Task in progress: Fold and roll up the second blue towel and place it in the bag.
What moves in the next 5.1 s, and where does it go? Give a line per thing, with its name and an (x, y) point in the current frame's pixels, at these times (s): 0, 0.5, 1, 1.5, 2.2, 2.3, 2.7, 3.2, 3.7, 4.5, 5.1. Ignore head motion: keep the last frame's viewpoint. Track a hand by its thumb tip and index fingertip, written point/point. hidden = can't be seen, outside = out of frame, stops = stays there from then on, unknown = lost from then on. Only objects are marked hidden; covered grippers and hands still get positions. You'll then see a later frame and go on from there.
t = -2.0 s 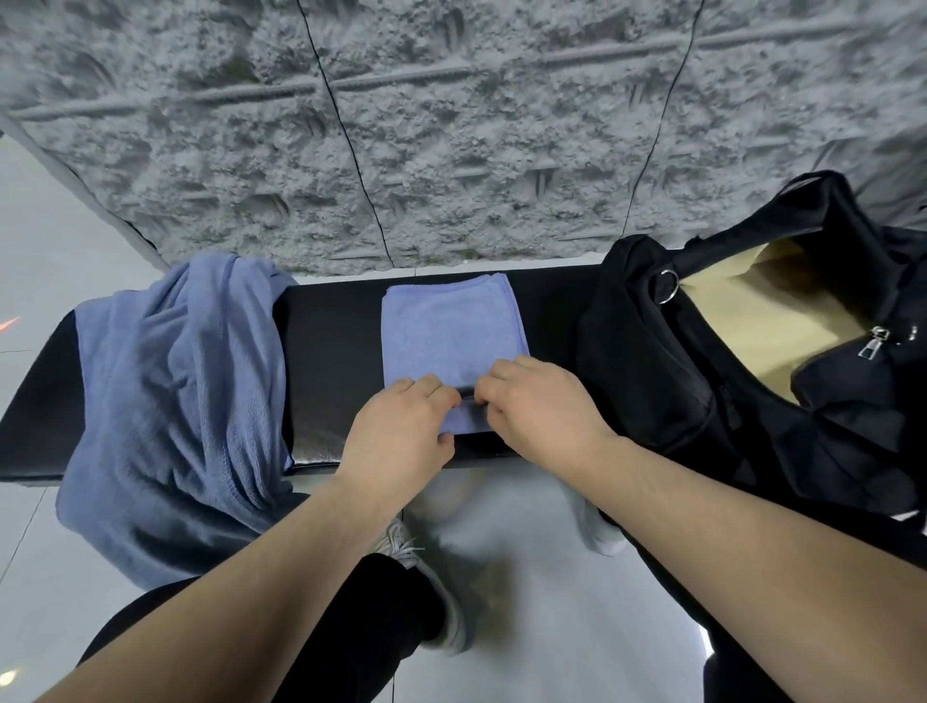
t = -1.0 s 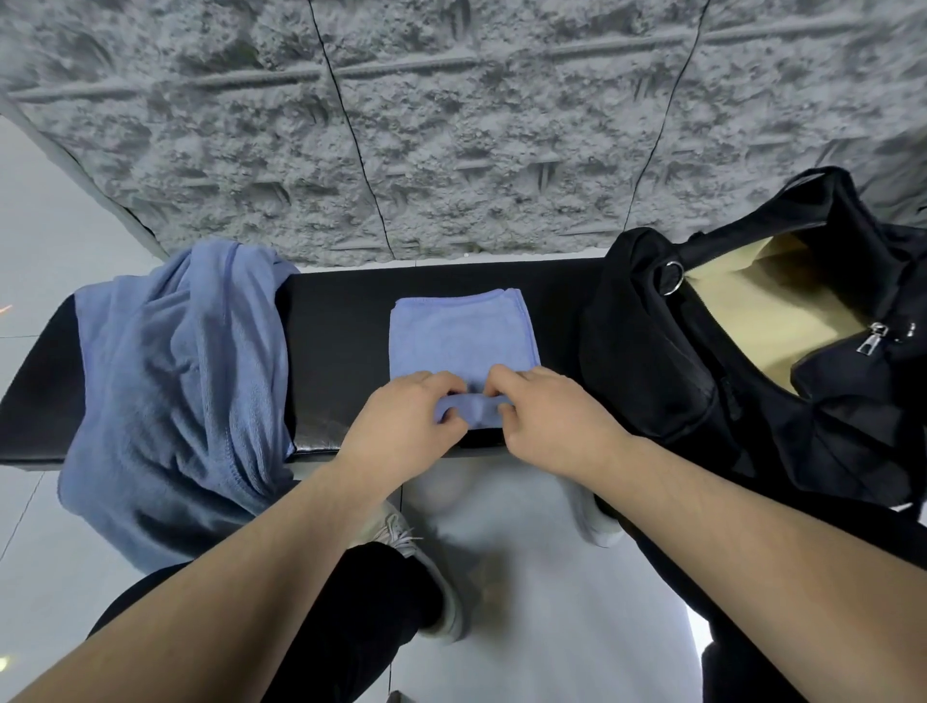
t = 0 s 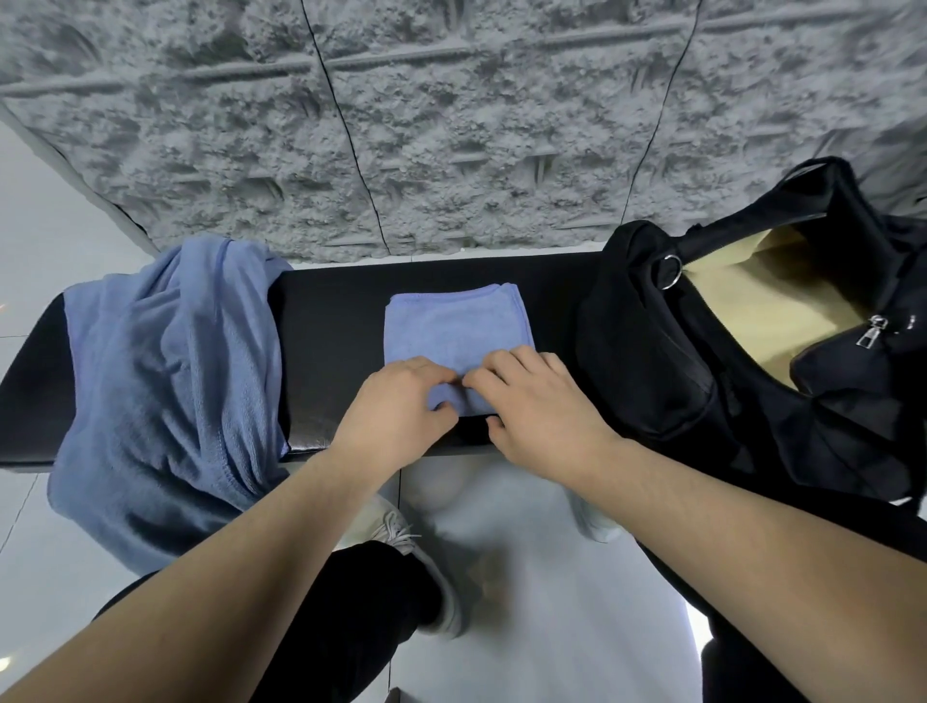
blue towel: (458, 348) (464, 350) (468, 372) (460, 369) (465, 377) (464, 377) (465, 380) (462, 397) (469, 391) (468, 402) (470, 409)
left hand: (442, 403)/(453, 394) (424, 429)/(451, 392) (452, 430)/(463, 427) (449, 406)/(455, 398) (435, 411)/(449, 397) (437, 410)/(446, 402) (444, 409)/(454, 405) (442, 442)/(445, 402) (437, 412)/(441, 399) (413, 450)/(434, 399) (448, 419)/(445, 396)
right hand: (506, 423)/(481, 393) (501, 411)/(480, 395) (491, 425)/(488, 407) (488, 420)/(489, 410) (481, 409)/(486, 395) (483, 412)/(488, 398) (503, 438)/(485, 406) (465, 417)/(478, 401) (494, 412)/(494, 391) (455, 422)/(474, 394) (486, 427)/(488, 400)

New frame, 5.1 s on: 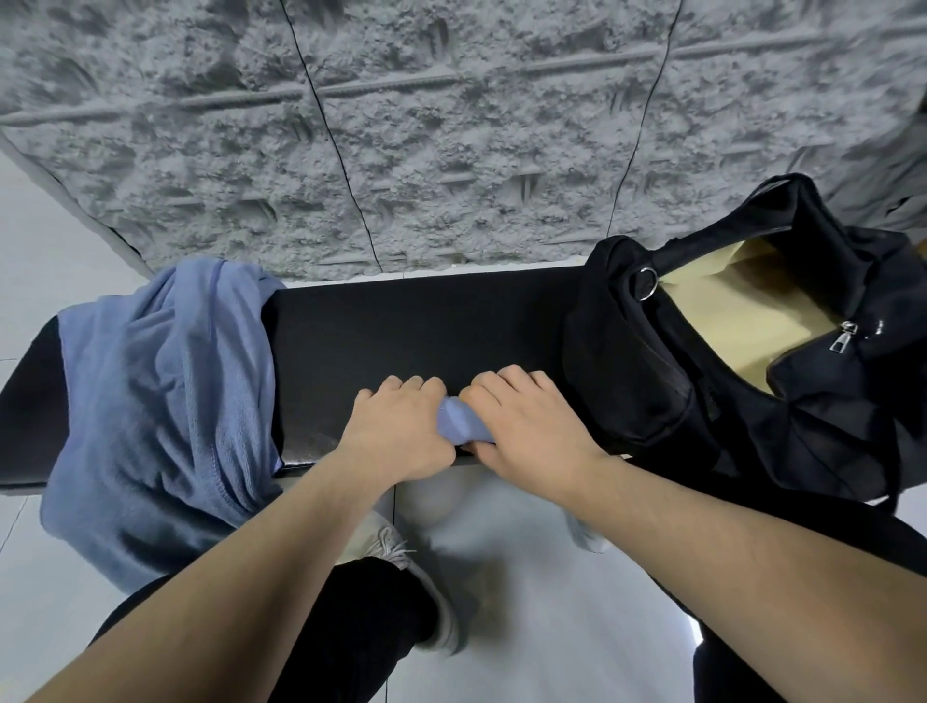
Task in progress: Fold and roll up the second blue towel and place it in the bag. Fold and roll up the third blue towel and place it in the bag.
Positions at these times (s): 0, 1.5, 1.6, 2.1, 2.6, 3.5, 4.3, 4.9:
blue towel: (461, 420) (712, 448) (750, 435) (910, 389) (742, 343) (685, 334) (687, 319) (687, 319)
black duffel bag with yellow lining: (742, 345) (742, 345) (742, 345) (742, 345) (721, 353) (718, 345) (739, 321) (739, 321)
left hand: (439, 430)/(436, 408) (583, 383)/(648, 328) (621, 389)/(681, 316) (693, 367)/(740, 329) (666, 388)/(685, 398) (680, 389)/(712, 399) (654, 412)/(715, 378) (330, 441)/(340, 414)
right hand: (476, 437)/(478, 411) (675, 361)/(613, 389) (720, 340)/(676, 395) (866, 327)/(846, 390) (833, 286)/(890, 333) (692, 310)/(682, 330) (762, 291)/(735, 317) (452, 373)/(483, 395)

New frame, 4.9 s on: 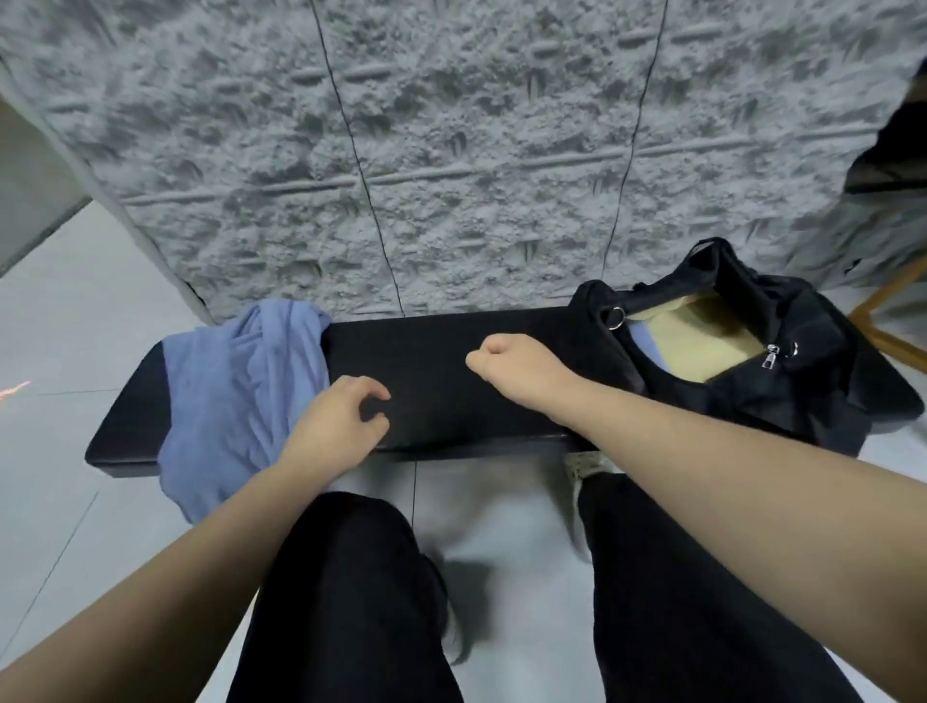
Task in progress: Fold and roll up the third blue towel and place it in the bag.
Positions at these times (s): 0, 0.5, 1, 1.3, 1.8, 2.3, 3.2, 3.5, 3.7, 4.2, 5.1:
blue towel: (253, 394) (267, 405) (265, 404) (298, 400) (442, 379) (482, 361) (461, 333) (448, 331) (446, 301) (465, 368) (488, 412)
left hand: (379, 416)/(386, 398) (301, 425)/(279, 405) (288, 408)/(283, 418) (319, 350)/(310, 361) (403, 332)/(408, 344) (437, 375)/(466, 403) (368, 277)/(364, 298) (324, 234)/(324, 255) (329, 225)/(333, 244) (344, 320)/(354, 326) (367, 402)/(387, 393)
right hand: (468, 358)/(488, 370) (379, 401)/(373, 410) (367, 409)/(357, 419) (328, 399)/(341, 377) (449, 310)/(418, 327) (533, 300)/(493, 297) (539, 262)/(531, 286) (524, 267)/(516, 265) (533, 229)/(529, 248) (537, 304)/(536, 312) (616, 378)/(601, 357)

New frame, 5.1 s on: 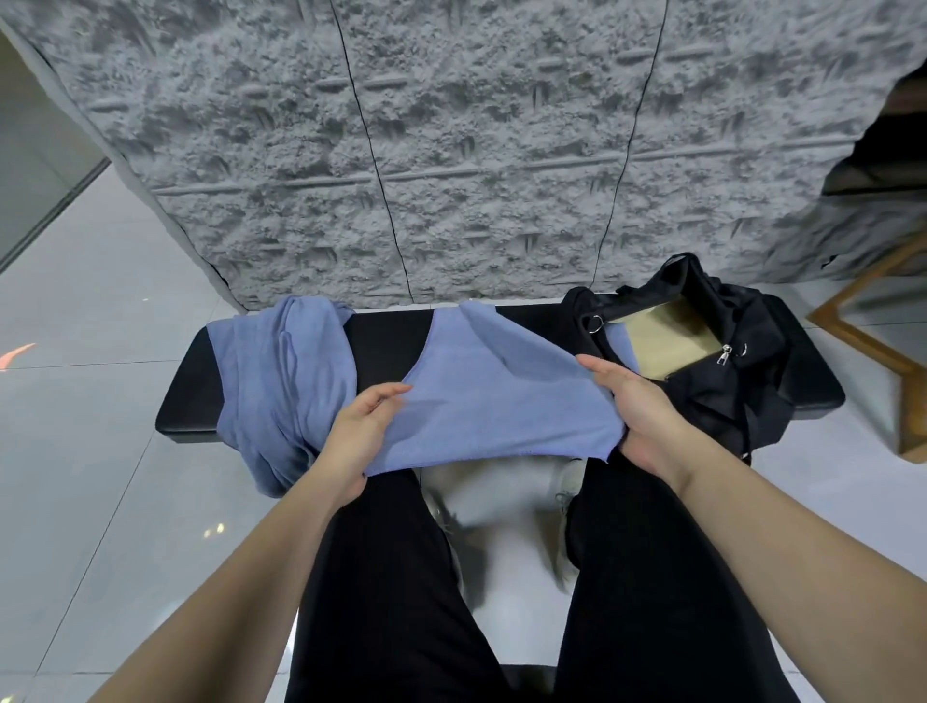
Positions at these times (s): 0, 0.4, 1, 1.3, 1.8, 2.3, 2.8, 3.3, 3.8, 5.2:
blue towel: (490, 399) (492, 397) (482, 393) (482, 399) (495, 401) (501, 419) (482, 371) (465, 358) (456, 368) (498, 370)
left hand: (399, 394)/(414, 388) (419, 446)/(420, 430) (394, 421)/(396, 432) (410, 422)/(408, 415) (417, 413)/(428, 399) (425, 403)/(423, 406) (405, 342)/(408, 342) (391, 308)/(390, 307) (394, 302)/(393, 304) (475, 308)/(475, 323)
right hand: (587, 380)/(577, 363) (564, 378)/(559, 385) (592, 423)/(602, 427) (586, 435)/(597, 432) (595, 413)/(595, 406) (578, 402)/(585, 404) (543, 335)/(532, 332) (505, 293)/(499, 294) (485, 303)/(485, 309) (524, 298)/(523, 304)

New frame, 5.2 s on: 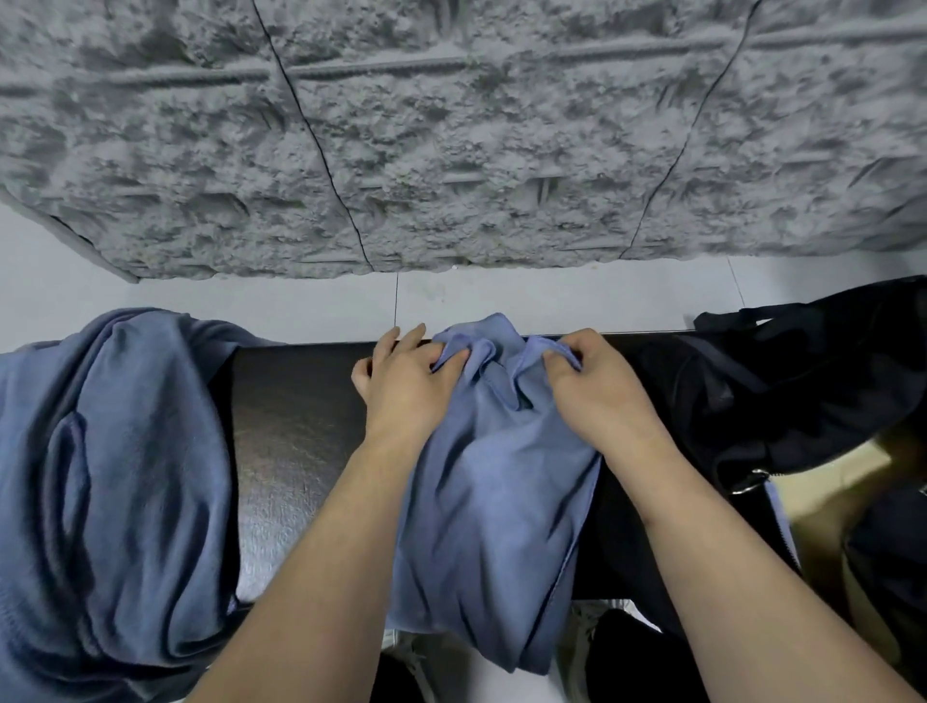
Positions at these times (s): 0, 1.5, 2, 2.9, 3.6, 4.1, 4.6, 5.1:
blue towel: (500, 486) (482, 507) (478, 492) (478, 516) (415, 537) outside outside outside
left hand: (459, 349)/(457, 373) (484, 380)/(508, 378) (477, 360)/(493, 344) (483, 370)/(500, 361) (201, 403)/(203, 425) outside unknown
right hand: (553, 347)/(551, 358) (514, 343)/(518, 337) (520, 345)/(518, 358) (484, 381)/(447, 376) (585, 351)/(595, 378) (817, 584)/(758, 593) unknown

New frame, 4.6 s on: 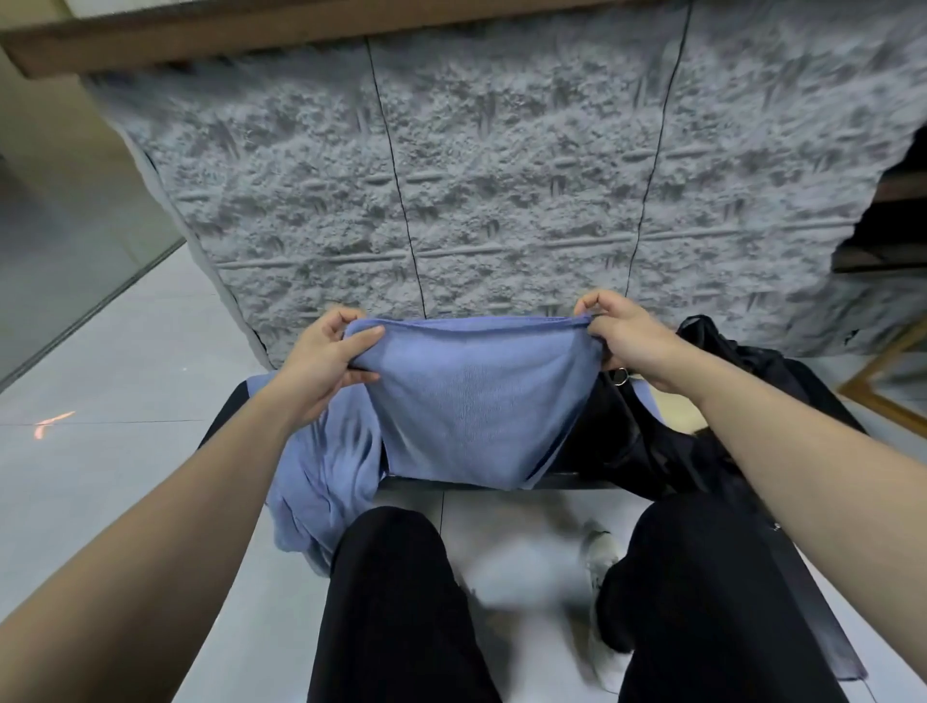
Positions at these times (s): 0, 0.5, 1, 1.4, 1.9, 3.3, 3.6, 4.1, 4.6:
blue towel: (475, 396) (472, 408) (469, 419) (482, 424) (472, 326) (476, 443) (475, 436) (472, 425) (464, 424)
left hand: (380, 326)/(372, 328) (382, 331)/(394, 317) (373, 346)/(378, 331) (384, 363)/(381, 369) (388, 265)/(374, 268) (410, 425)/(405, 434) (402, 401)/(401, 408) (403, 392)/(404, 394) (491, 415)/(501, 382)
right hand: (595, 327)/(578, 325) (566, 341)/(578, 341) (589, 357)/(597, 344) (594, 376)/(577, 375) (575, 258)/(568, 260) (553, 435)/(547, 443) (544, 406)/(535, 407) (526, 382)/(522, 385) (498, 408)/(500, 409)

